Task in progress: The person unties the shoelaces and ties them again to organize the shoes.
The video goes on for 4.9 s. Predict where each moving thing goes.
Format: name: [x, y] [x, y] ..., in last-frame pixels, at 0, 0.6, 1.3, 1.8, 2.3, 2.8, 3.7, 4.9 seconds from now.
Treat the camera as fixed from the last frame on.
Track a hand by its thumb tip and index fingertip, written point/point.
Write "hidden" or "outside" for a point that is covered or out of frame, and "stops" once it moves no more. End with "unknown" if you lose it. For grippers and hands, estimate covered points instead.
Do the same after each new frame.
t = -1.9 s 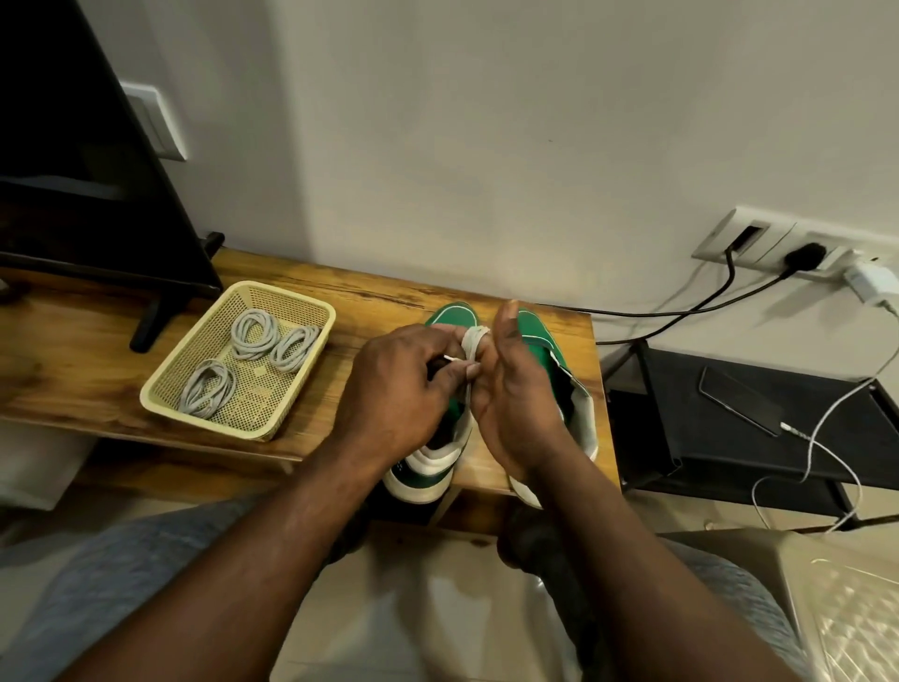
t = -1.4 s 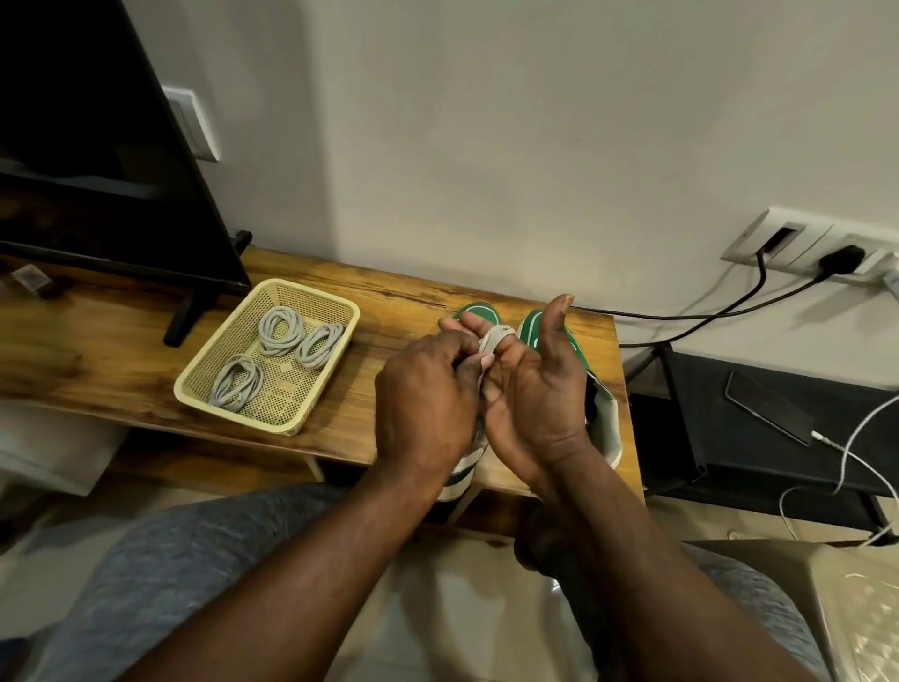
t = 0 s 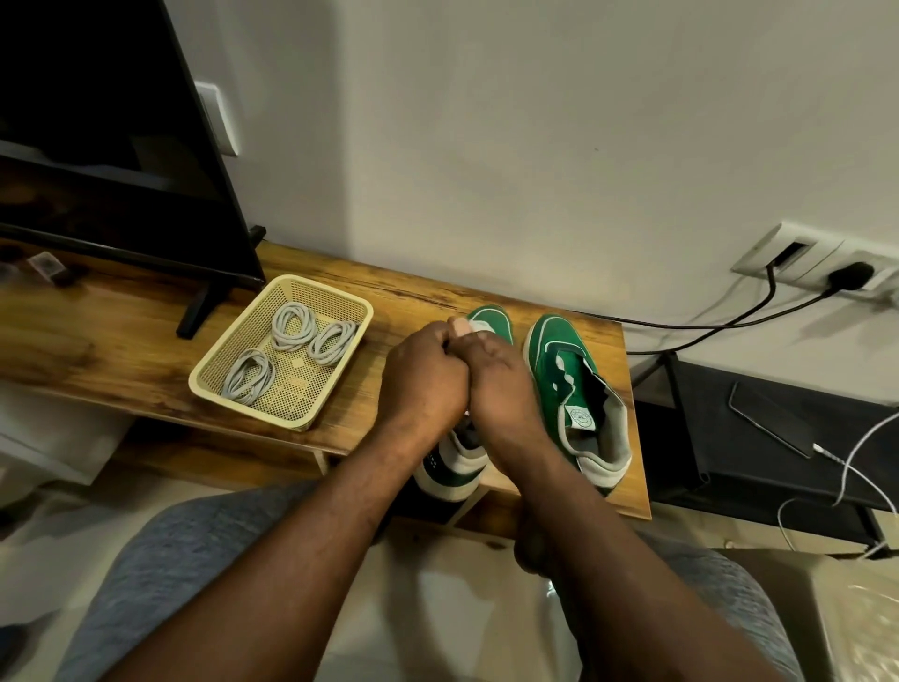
grey shoelace: [478, 329] [424, 324] [305, 348] [300, 379] [298, 395] stops
grey shoelace: [333, 342] [333, 342] [333, 342] [333, 342] [318, 341] [347, 336] [475, 309] [643, 357]
left hand: [461, 336]/[475, 354] [408, 321]/[415, 339] [295, 347]/[288, 361] [299, 383]/[282, 374] [295, 375]/[277, 350] [330, 358]/[332, 339] [479, 339]/[472, 344] [639, 344]/[642, 312]
right hand: [466, 328]/[437, 343] [460, 309]/[440, 328] [313, 363]/[322, 349] [317, 366]/[325, 348] [321, 348]/[324, 330] [357, 346]/[348, 323] [489, 329]/[487, 334] [687, 312]/[683, 311]

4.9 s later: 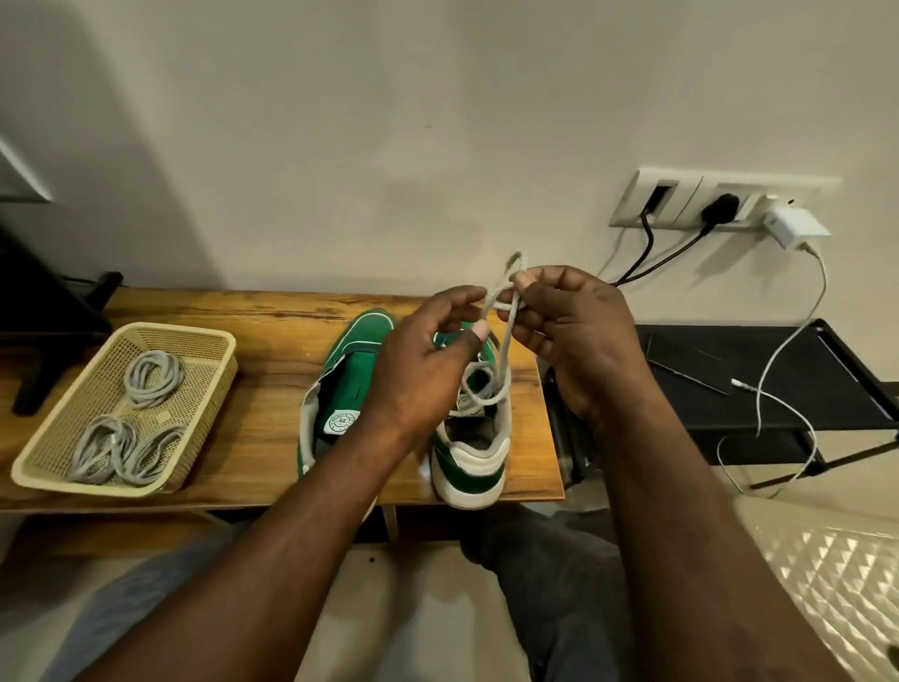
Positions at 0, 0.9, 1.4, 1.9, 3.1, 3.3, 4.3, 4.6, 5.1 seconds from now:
grey shoelace: [494, 337] [449, 341] [446, 374] [436, 374] [431, 388] [428, 389] [419, 387] [422, 375] [439, 385]
left hand: [481, 326]/[481, 291] [409, 300]/[410, 308] [352, 252]/[364, 291] [356, 294]/[358, 274] [453, 301]/[457, 308] [466, 310]/[466, 310] [459, 324]/[457, 320] [439, 347]/[429, 355] [425, 383]/[441, 370]
right hand: [521, 283]/[516, 282] [566, 255]/[558, 243] [547, 291]/[553, 305] [543, 277]/[536, 274] [476, 302]/[474, 311] [484, 287]/[474, 289] [488, 317]/[476, 336] [538, 273]/[519, 281] [485, 299]/[477, 317]

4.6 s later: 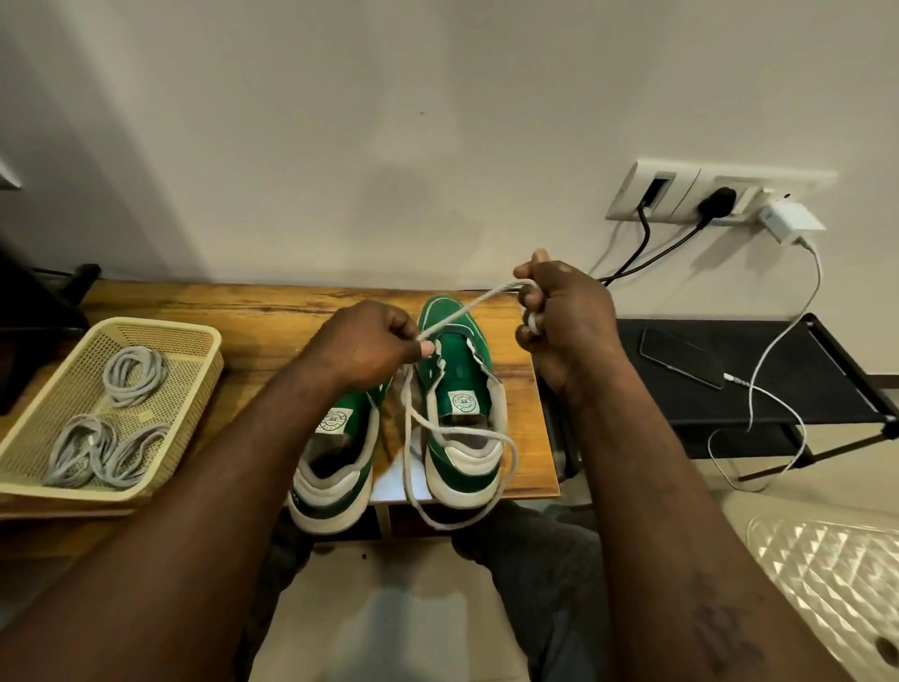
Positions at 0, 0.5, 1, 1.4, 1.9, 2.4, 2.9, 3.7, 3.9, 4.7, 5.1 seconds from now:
grey shoelace: [416, 373] [433, 383] [385, 309] [388, 351] [402, 358] [380, 347] [421, 351] [385, 352] [383, 352] [421, 349] [384, 351]
green and white sneaker: [462, 404] [462, 404] [462, 404] [462, 404] [462, 404] [464, 405] [444, 448] stops
left hand: [433, 344]/[423, 353] [419, 381]/[435, 368] [318, 271]/[332, 248] [313, 277]/[321, 253] [324, 284]/[347, 265] [435, 411]/[454, 384] [438, 404]/[432, 408] [461, 387]/[473, 379] [456, 386]/[472, 384] [457, 394]/[475, 384] [467, 382]/[468, 376]
right hand: [535, 269]/[517, 276] [481, 295]/[473, 313] [494, 311]/[494, 333] [558, 271]/[549, 288] [536, 269]/[529, 286] [499, 318]/[498, 334] [490, 379]/[490, 391] [508, 371]/[503, 372] [502, 366]/[497, 372] [493, 373]/[489, 367] [492, 370]/[488, 366]

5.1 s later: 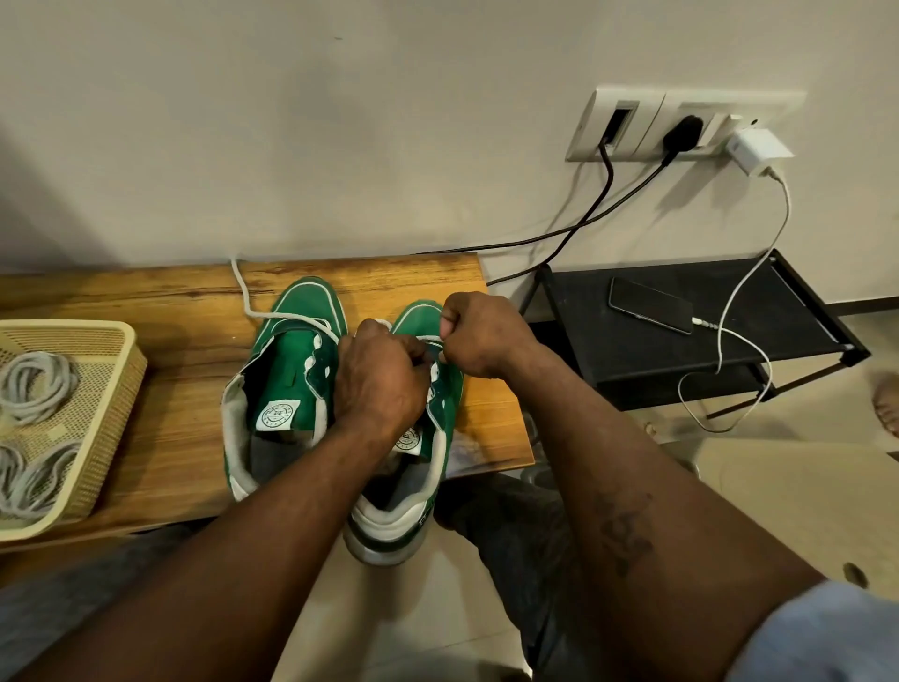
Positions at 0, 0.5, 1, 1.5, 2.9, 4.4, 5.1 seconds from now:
grey shoelace: [330, 330] [330, 331] [330, 330] [338, 331] [333, 320] [285, 315] [365, 292]
green and white sneaker: [410, 436] [410, 436] [409, 434] [412, 434] [420, 434] [433, 438] [433, 439]
left hand: [427, 355]/[428, 348] [429, 357]/[431, 351] [426, 356]/[426, 350] [428, 357]/[426, 350] [418, 356]/[419, 354] [375, 312]/[367, 306] [413, 367]/[405, 358]
right hand: [454, 340]/[448, 336] [455, 331]/[453, 326] [449, 338]/[440, 336] [450, 337]/[445, 339] [443, 346]/[458, 329] [436, 355]/[430, 350] [430, 358]/[437, 349]

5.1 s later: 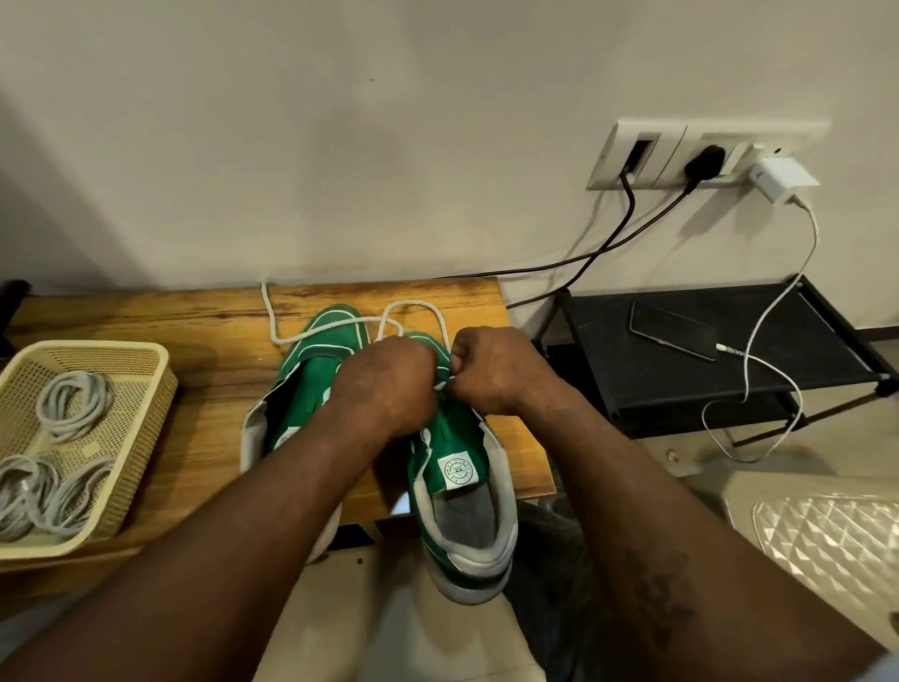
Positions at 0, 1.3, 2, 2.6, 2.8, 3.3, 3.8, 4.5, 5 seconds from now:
grey shoelace: [389, 318] [436, 316] [395, 323] [395, 323] [395, 323] [395, 324] [388, 331] stops
green and white sneaker: [455, 467] [424, 430] [428, 436] [451, 435] [452, 435] [453, 438] [460, 440] [455, 441] [454, 445]
left hand: [435, 392]/[427, 383] [434, 307]/[440, 305] [427, 358]/[434, 350] [418, 364]/[431, 358] [421, 364]/[431, 359] [435, 383]/[434, 368] [437, 408]/[447, 383] [446, 426]/[430, 360] [444, 427]/[432, 372]
right hand: [452, 384]/[459, 375] [436, 323]/[441, 301] [461, 365]/[453, 364] [447, 354]/[449, 355] [444, 353]/[443, 350] [453, 358]/[454, 360] [446, 365]/[446, 374] [442, 372]/[441, 376] [445, 378]/[437, 384]

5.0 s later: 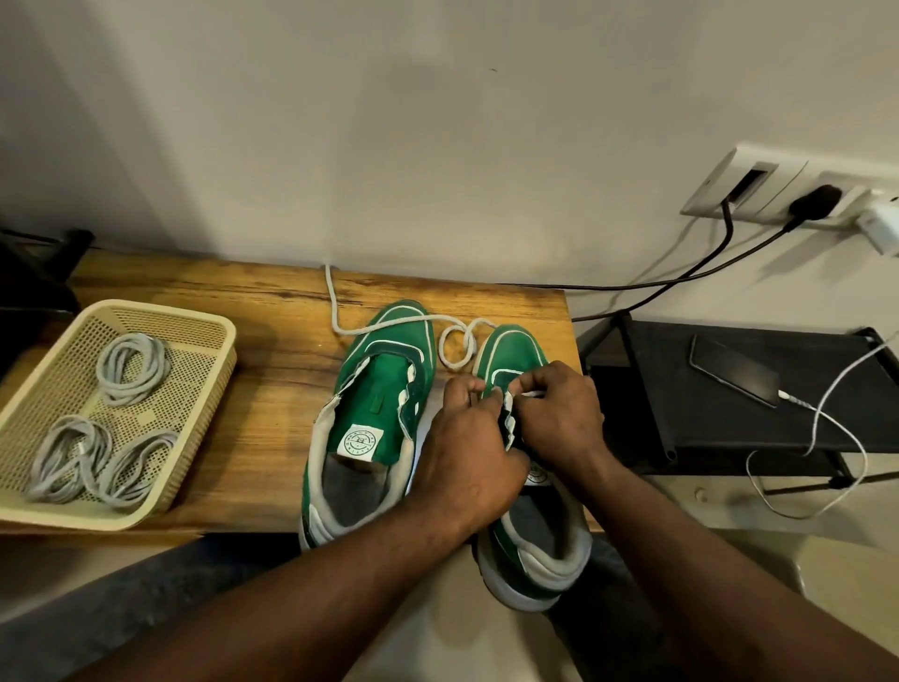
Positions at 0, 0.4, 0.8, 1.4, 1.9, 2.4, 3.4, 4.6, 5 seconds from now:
grey shoelace: [458, 337] [455, 336] [456, 338] [456, 338] [456, 339] [457, 339] [461, 322] [451, 321] [420, 312]
green and white sneaker: [531, 471] [521, 466] [527, 467] [522, 464] [524, 466] [522, 464] [535, 470] [511, 451] [506, 452]
left hand: [516, 448]/[505, 387] [499, 433]/[507, 369] [502, 446]/[494, 365] [499, 446]/[496, 370] [499, 449]/[500, 370] [500, 451]/[498, 372] [476, 364]/[484, 363] [491, 369]/[472, 372] [483, 343]/[485, 356]
right hand: [515, 394]/[507, 400] [517, 397]/[509, 393] [509, 396]/[506, 393] [505, 387]/[511, 385] [509, 386]/[509, 382] [508, 384]/[513, 382] [503, 398]/[528, 368] [531, 393]/[553, 373] [514, 387]/[517, 320]

